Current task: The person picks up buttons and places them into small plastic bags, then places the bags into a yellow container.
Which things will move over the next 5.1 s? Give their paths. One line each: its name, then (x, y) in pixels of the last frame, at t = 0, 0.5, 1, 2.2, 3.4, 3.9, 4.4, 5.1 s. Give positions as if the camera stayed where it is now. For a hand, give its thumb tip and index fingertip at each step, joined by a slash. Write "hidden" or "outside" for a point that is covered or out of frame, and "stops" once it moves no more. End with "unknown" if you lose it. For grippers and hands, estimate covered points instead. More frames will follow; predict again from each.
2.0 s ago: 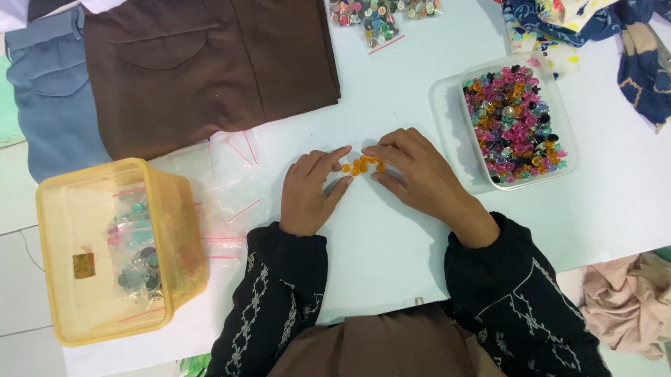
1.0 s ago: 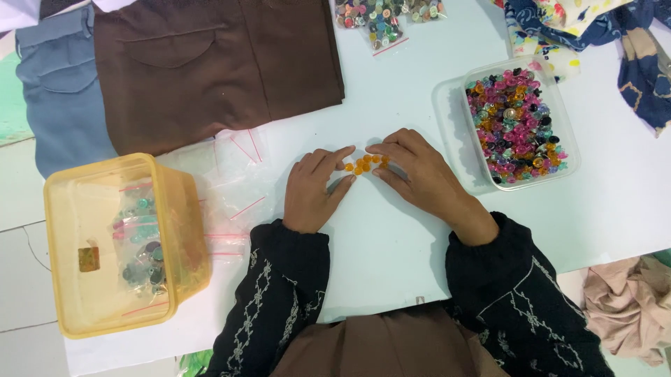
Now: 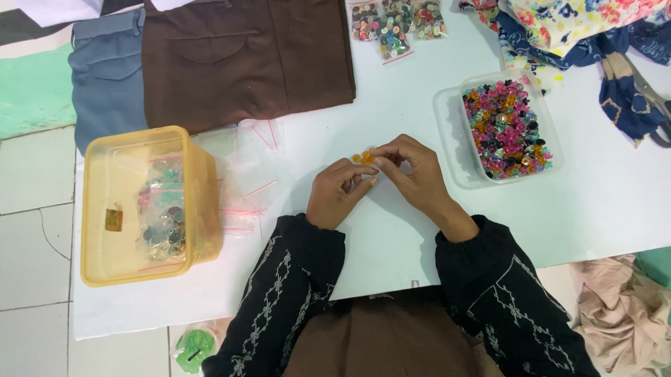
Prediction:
small clear zip bag: (264, 200) (264, 200) (264, 200) (273, 187) (338, 165) (344, 163) (340, 171) (333, 171)
left hand: (374, 179)/(375, 169) (372, 189)/(364, 190) (316, 193)/(316, 181) (254, 192)/(228, 151) (346, 156)/(342, 153) (329, 139)/(340, 144) (339, 153)/(333, 154) (348, 163)/(342, 139)
right hand: (375, 157)/(372, 154) (347, 173)/(354, 190) (325, 196)/(322, 197) (263, 168)/(261, 168) (356, 146)/(348, 141) (354, 144)/(347, 134) (343, 157)/(341, 156) (335, 165)/(332, 161)

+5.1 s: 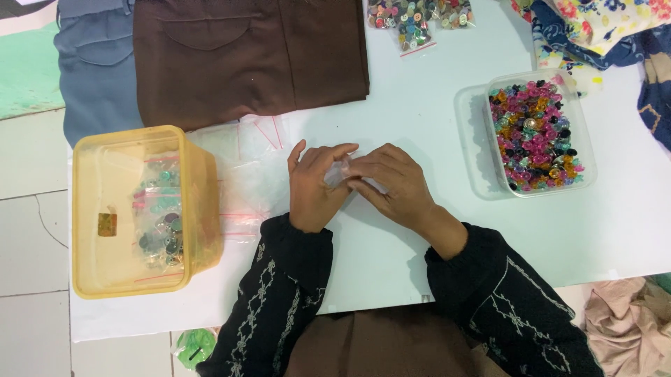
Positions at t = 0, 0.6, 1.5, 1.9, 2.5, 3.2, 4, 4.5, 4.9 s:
small clear zip bag: (341, 173) (341, 173) (331, 164) (330, 164) (334, 164) stops
bunch of orange buttons: (373, 164) (373, 164) (373, 164) (373, 164) (373, 164) (380, 159) (348, 173) (366, 165) (371, 165)
left hand: (359, 171)/(354, 147) (364, 174)/(356, 146) (351, 161)/(342, 136) (357, 164)/(345, 139) (361, 165)/(348, 136) (367, 172)/(357, 141) (363, 170)/(352, 142) stops
right hand: (346, 178)/(343, 173) (349, 179)/(344, 165) (364, 162)/(352, 148) (380, 168)/(374, 147) (400, 157)/(391, 146) (403, 154)/(389, 149) (364, 152)/(347, 149) (386, 173)/(372, 170) (387, 159)/(375, 152)

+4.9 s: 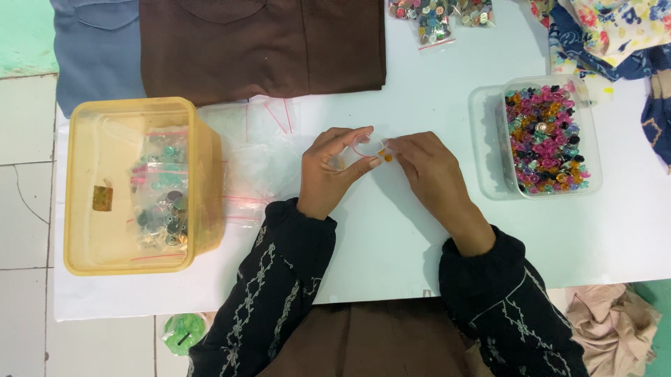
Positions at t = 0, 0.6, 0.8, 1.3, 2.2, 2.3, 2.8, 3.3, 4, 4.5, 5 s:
small clear zip bag: (354, 154) (358, 154) (357, 154) (359, 156) (356, 160) (356, 160) (345, 154) (361, 153) (343, 157) stops
bunch of orange buttons: (389, 156) (393, 153) (393, 154) (382, 157) (358, 167) (356, 168) (344, 173) (367, 179) (344, 176) (338, 160) (341, 165)
left hand: (380, 160)/(370, 128) (382, 160)/(372, 128) (382, 160)/(372, 128) (381, 165)/(372, 134) (381, 167)/(373, 140) (382, 167)/(373, 142) (347, 139)/(361, 124) (347, 142)/(367, 121) (342, 158)/(350, 118) (373, 154)/(363, 125) (372, 150)/(367, 124)
right hand: (400, 153)/(388, 145) (410, 146)/(395, 137) (410, 144)/(399, 137) (393, 139)/(389, 133) (370, 149)/(356, 146) (368, 148)/(352, 146) (363, 153)/(359, 128) (373, 157)/(369, 156) (380, 153)/(372, 150) (387, 161)/(380, 154) (389, 156)/(383, 154)

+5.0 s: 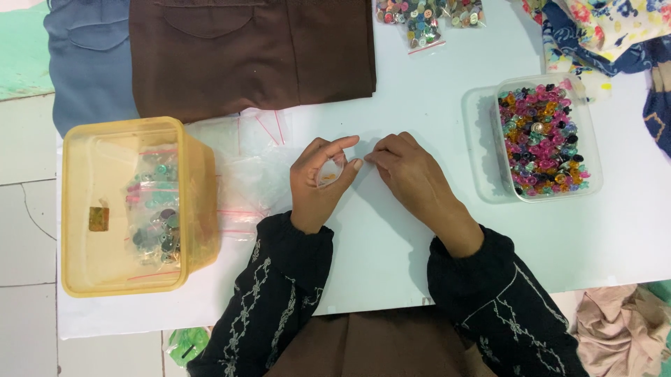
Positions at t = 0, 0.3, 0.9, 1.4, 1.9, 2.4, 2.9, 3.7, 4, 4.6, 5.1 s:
small clear zip bag: (329, 172) (333, 172) (337, 178) (340, 178) (338, 178) (365, 146) (371, 148) (353, 155) (356, 162) stops
bunch of orange buttons: (328, 177) (332, 176) hidden hidden hidden hidden (367, 170) (355, 172) (357, 182) stops
left hand: (360, 160)/(354, 135) (367, 167)/(357, 140) (370, 172)/(362, 163) (363, 171)/(359, 172) (377, 185)/(347, 126) (369, 173)/(364, 149) (373, 178)/(370, 148) (343, 153)/(353, 140) (346, 154)/(359, 146) (356, 158)/(356, 151) (356, 159)/(355, 155)
right hand: (380, 163)/(374, 162) (382, 150)/(372, 147) (348, 176)/(338, 175) (345, 179)/(331, 181) (346, 181)/(346, 175) (380, 141)/(393, 114) (388, 131)/(386, 134) (361, 156)/(355, 143) (378, 139)/(381, 127) (361, 152)/(364, 149) (361, 154)/(364, 153)

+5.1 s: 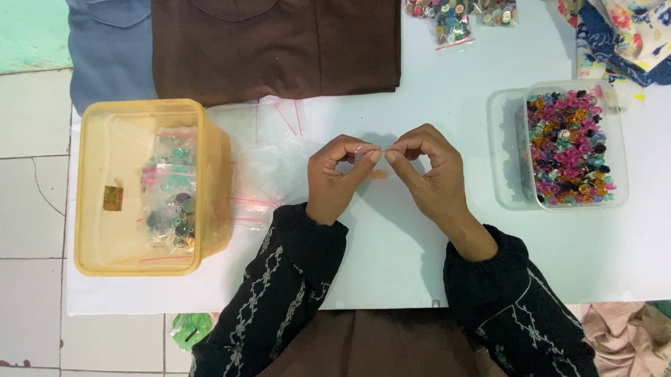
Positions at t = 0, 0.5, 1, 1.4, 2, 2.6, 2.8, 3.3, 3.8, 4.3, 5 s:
small clear zip bag: (381, 161) (382, 163) (382, 163) (381, 161) (405, 138) (372, 136) (365, 136) (371, 138) (379, 157) (374, 144) (383, 145)
bunch of orange buttons: (379, 175) (379, 175) (380, 173) (379, 170) (397, 154) (385, 154) (382, 157) (384, 153) (382, 161) (379, 161) (386, 160)
left hand: (381, 155)/(381, 152) (378, 155)/(376, 155) (376, 152)/(376, 148) (374, 152)/(376, 149) (382, 159)/(377, 141) (375, 152)/(377, 132) (380, 155)/(376, 126) (379, 156)/(361, 116) (364, 144)/(356, 118) (371, 159)/(346, 109) (390, 170)/(362, 113)
right hand: (387, 150)/(389, 149) (386, 154)/(390, 155) (388, 151)/(391, 152) (389, 150)/(391, 153) (424, 126)/(421, 134) (404, 139)/(408, 124) (391, 151)/(395, 134) (390, 149)/(394, 142) (398, 145)/(398, 142) (383, 159)/(388, 143) (388, 159)/(402, 121)

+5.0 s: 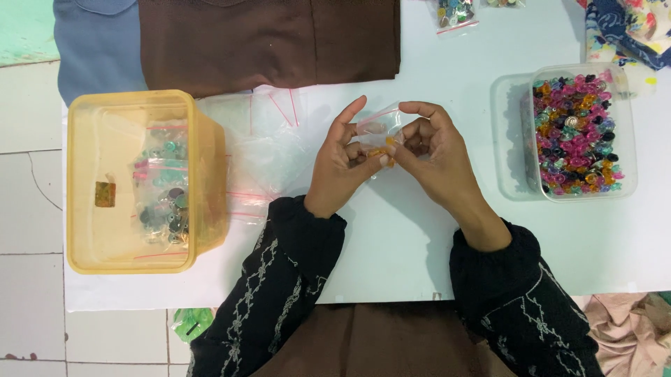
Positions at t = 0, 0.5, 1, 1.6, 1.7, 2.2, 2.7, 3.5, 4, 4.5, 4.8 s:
small clear zip bag: (382, 134) (391, 134) (384, 154) (387, 152) (387, 155) (397, 143) (366, 131) (393, 152) (397, 151) (397, 144) (396, 144)
bunch of orange buttons: (385, 150) (390, 148) (380, 166) (384, 164) (385, 166) (391, 155) (362, 121) (388, 145) (392, 142) (390, 132) (387, 131)
left hand: (389, 160)/(359, 100) (383, 152)/(378, 117) (372, 137)/(375, 130) (375, 137)/(378, 138) (378, 139)/(381, 140) (398, 164)/(395, 147) (348, 136)/(355, 99) (382, 145)/(378, 109) (390, 156)/(379, 115) stops
right hand: (387, 148)/(401, 109) (383, 151)/(390, 125) (390, 139)/(385, 139) (400, 133)/(396, 137) (392, 140)/(393, 138) (416, 126)/(413, 130) (388, 150)/(385, 146) (404, 130)/(405, 132) (399, 135)/(401, 137) (393, 144)/(397, 135) (391, 144)/(396, 137)

